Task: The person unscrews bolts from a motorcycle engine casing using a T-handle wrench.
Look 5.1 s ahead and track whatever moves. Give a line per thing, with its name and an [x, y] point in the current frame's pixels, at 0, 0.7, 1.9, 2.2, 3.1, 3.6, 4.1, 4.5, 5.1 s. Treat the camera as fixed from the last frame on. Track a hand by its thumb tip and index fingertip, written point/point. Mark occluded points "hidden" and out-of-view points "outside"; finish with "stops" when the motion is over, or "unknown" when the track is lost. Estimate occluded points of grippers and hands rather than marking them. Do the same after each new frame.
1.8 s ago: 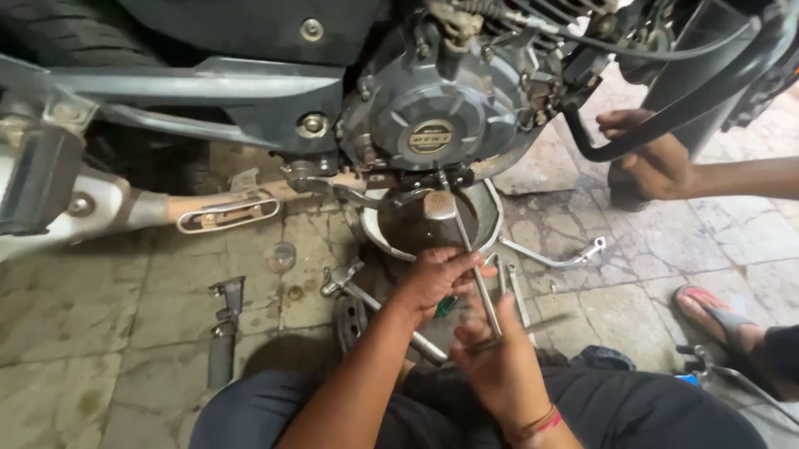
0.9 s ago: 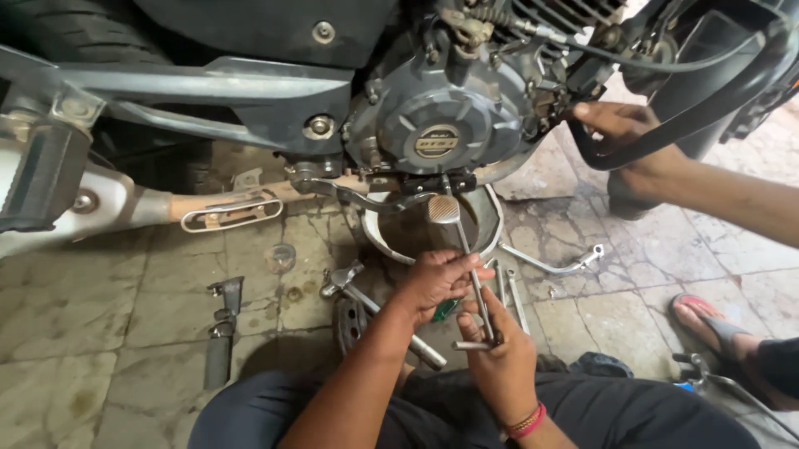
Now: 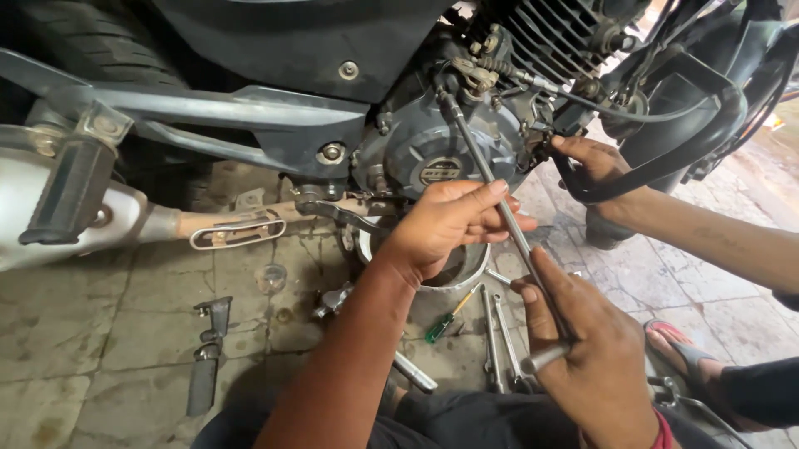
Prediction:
steel T-handle socket wrench: [514, 231] [525, 228] [507, 236] [512, 232] [510, 229] [511, 230] [514, 224] [510, 215] [520, 221]
left hand: [496, 182]/[513, 205] [524, 229]/[553, 234] [532, 248]/[554, 269] [524, 224]/[543, 245] [505, 185]/[527, 206] [500, 178]/[518, 199] [492, 165]/[509, 186] [482, 151]/[501, 172] [533, 224]/[564, 248]
right hand: [526, 295]/[535, 249] [566, 249]/[540, 248] [561, 141]/[553, 149] [561, 141]/[548, 152] [587, 158]/[566, 148] [585, 173]/[554, 142] [569, 154]/[546, 143] [610, 314]/[637, 263] [602, 302]/[527, 327]

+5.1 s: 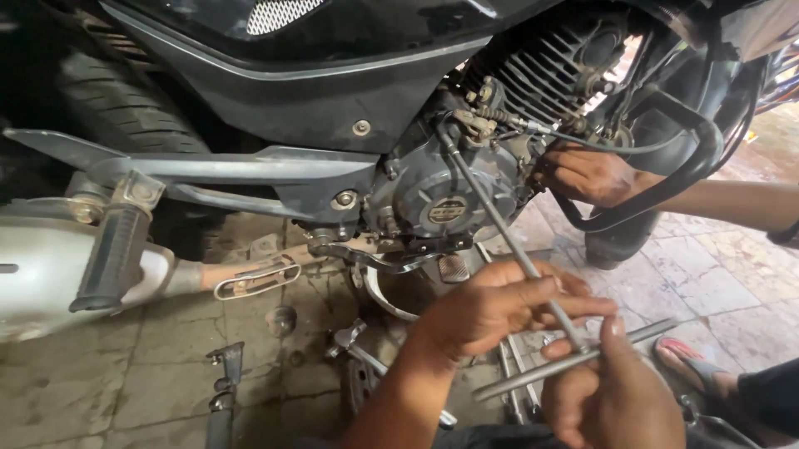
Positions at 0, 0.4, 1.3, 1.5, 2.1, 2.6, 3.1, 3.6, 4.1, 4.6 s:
steel T-handle socket wrench: [524, 262] [519, 256] [514, 263] [511, 264] [519, 264] [506, 243] [507, 243] [506, 239] [508, 258] [514, 377]
left hand: [537, 265]/[568, 286] [538, 267]/[562, 289] [486, 237]/[513, 226] [491, 335]/[451, 291] [479, 347]/[512, 378] [563, 310]/[516, 348] [593, 312]/[558, 331] [623, 308]/[589, 333] [653, 339]/[600, 349] [513, 348]/[520, 357]
right hand: [609, 333]/[541, 362] [635, 362]/[606, 318] [520, 325]/[530, 277] [544, 335]/[516, 271] [541, 374]/[554, 354] [533, 364]/[536, 351] [487, 337]/[495, 329] [479, 341]/[497, 330] [503, 377]/[531, 369] outside/[539, 390]

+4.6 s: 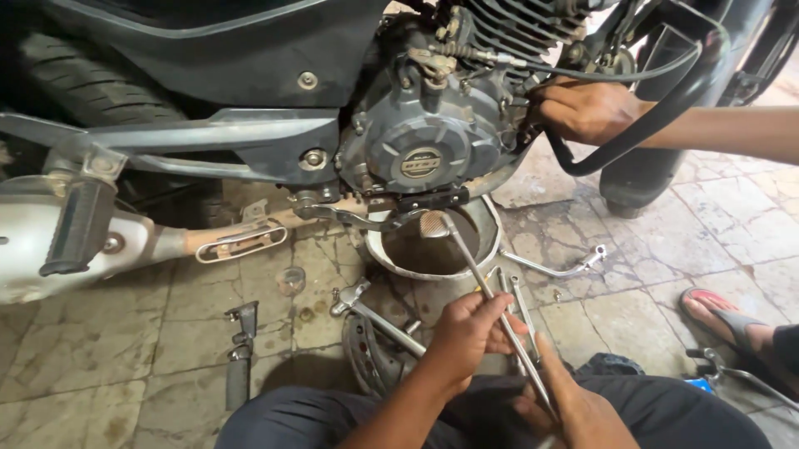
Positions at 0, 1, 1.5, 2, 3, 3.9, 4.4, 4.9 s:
steel T-handle socket wrench: [507, 327] [484, 275] [484, 283] [484, 269] [387, 277] [373, 273] [386, 282] [390, 281]
left hand: [503, 297]/[514, 306] [475, 249]/[487, 248] [466, 305]/[470, 280] [599, 308]/[572, 325] [368, 214]/[384, 224] [389, 288]/[404, 306] [393, 308]/[421, 312] [392, 289]/[410, 303]
right hand: [528, 406]/[535, 340] [497, 329]/[495, 281] [484, 321]/[487, 305] [488, 337]/[479, 324] [390, 331]/[396, 293] [399, 360]/[370, 385] [474, 368]/[474, 326] [375, 424]/[361, 404]

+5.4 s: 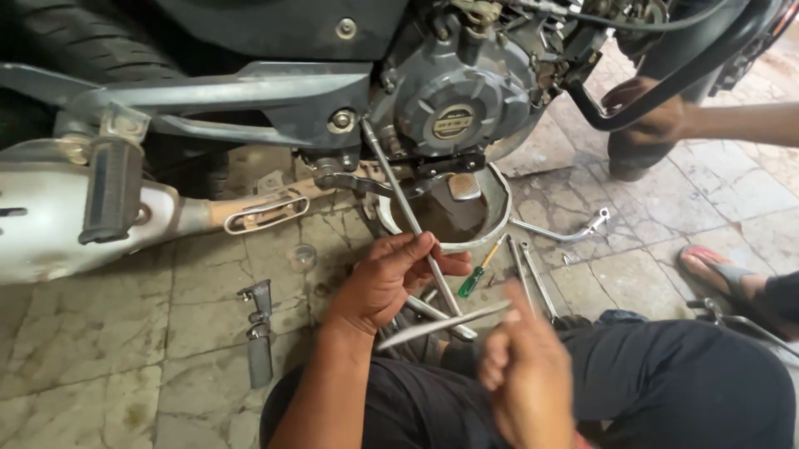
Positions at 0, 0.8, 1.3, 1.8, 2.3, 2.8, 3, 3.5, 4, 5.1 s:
steel T-handle socket wrench: [421, 239] [423, 231] [427, 237] [416, 236] [416, 233] [409, 230] [414, 222] [428, 223] [601, 240] [591, 212]
left hand: [425, 235]/[440, 250] [413, 208]/[429, 228] [417, 205]/[431, 223] [403, 200]/[417, 217] [402, 196]/[418, 213] [377, 320]/[375, 257] [488, 275]/[477, 281] [557, 288]/[519, 240] [582, 210]/[588, 211] [607, 215]/[616, 236]
right hand: [515, 315]/[498, 288] [475, 354]/[459, 329] [466, 343]/[452, 364] [513, 314]/[492, 282] [432, 401]/[437, 362] [406, 292]/[421, 271] [444, 279]/[417, 267] [429, 302]/[435, 284] [619, 290]/[600, 278] [663, 291]/[636, 271]

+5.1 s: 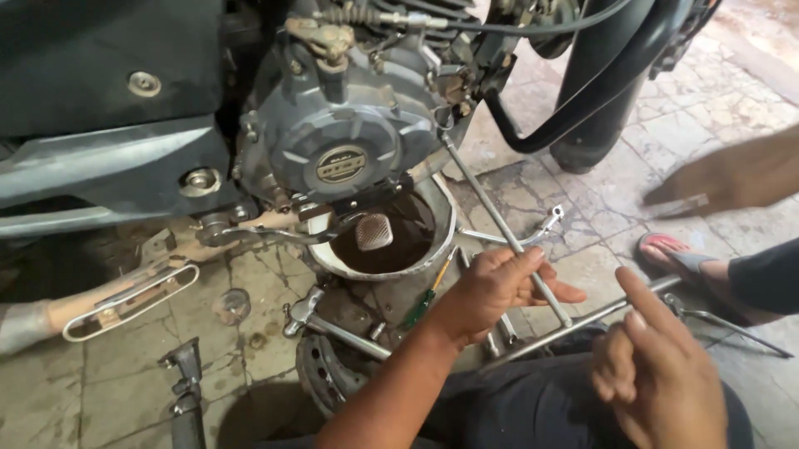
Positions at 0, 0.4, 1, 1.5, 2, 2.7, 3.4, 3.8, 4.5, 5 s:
left hand: [534, 253]/[548, 278] [533, 242]/[548, 266] [524, 223]/[540, 248] [519, 216]/[537, 241] [511, 208]/[526, 229] [511, 197]/[539, 216] [563, 272]/[589, 285] [551, 264]/[575, 280] [554, 252]/[564, 286] [526, 280]/[550, 314]
right hand: [606, 348]/[577, 315] [567, 359]/[562, 367] [577, 332]/[558, 321] [595, 325]/[580, 337] [658, 319]/[620, 287] [571, 323]/[579, 294] [565, 364]/[546, 348] [602, 325]/[583, 295] [565, 348]/[602, 299] [593, 252]/[537, 258]

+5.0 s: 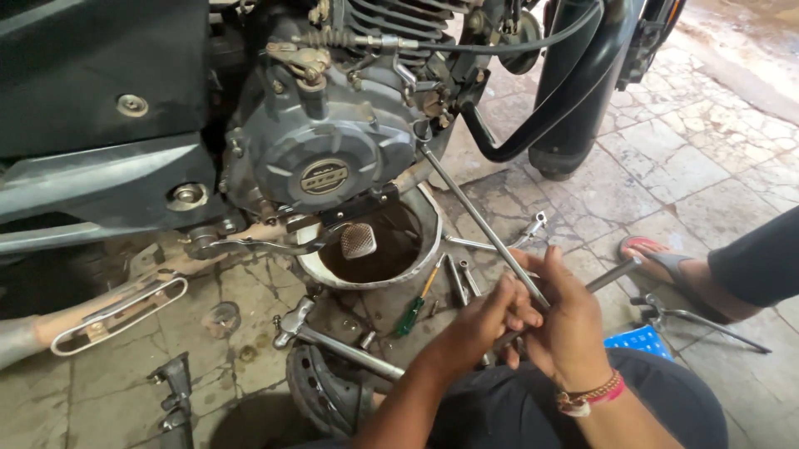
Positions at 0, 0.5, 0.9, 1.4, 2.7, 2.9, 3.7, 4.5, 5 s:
steel T-handle socket wrench: [502, 249] [496, 259] [505, 268] [489, 248] [482, 242] [490, 299] [318, 338] [253, 344] [249, 328]
left hand: [499, 280]/[524, 311] [544, 315]/[519, 347] [478, 291]/[503, 305] [463, 289]/[509, 246] [502, 283]/[511, 260] [469, 285]/[486, 289] [269, 281]/[314, 269] [131, 385]/[218, 313] outside
right hand: [559, 251]/[509, 258] [543, 267]/[495, 269] [568, 349]/[573, 286] [536, 301]/[515, 254] [511, 309]/[519, 279] [527, 365]/[523, 326] [350, 431]/[340, 372] [280, 429]/[266, 343] [279, 434]/[289, 336]

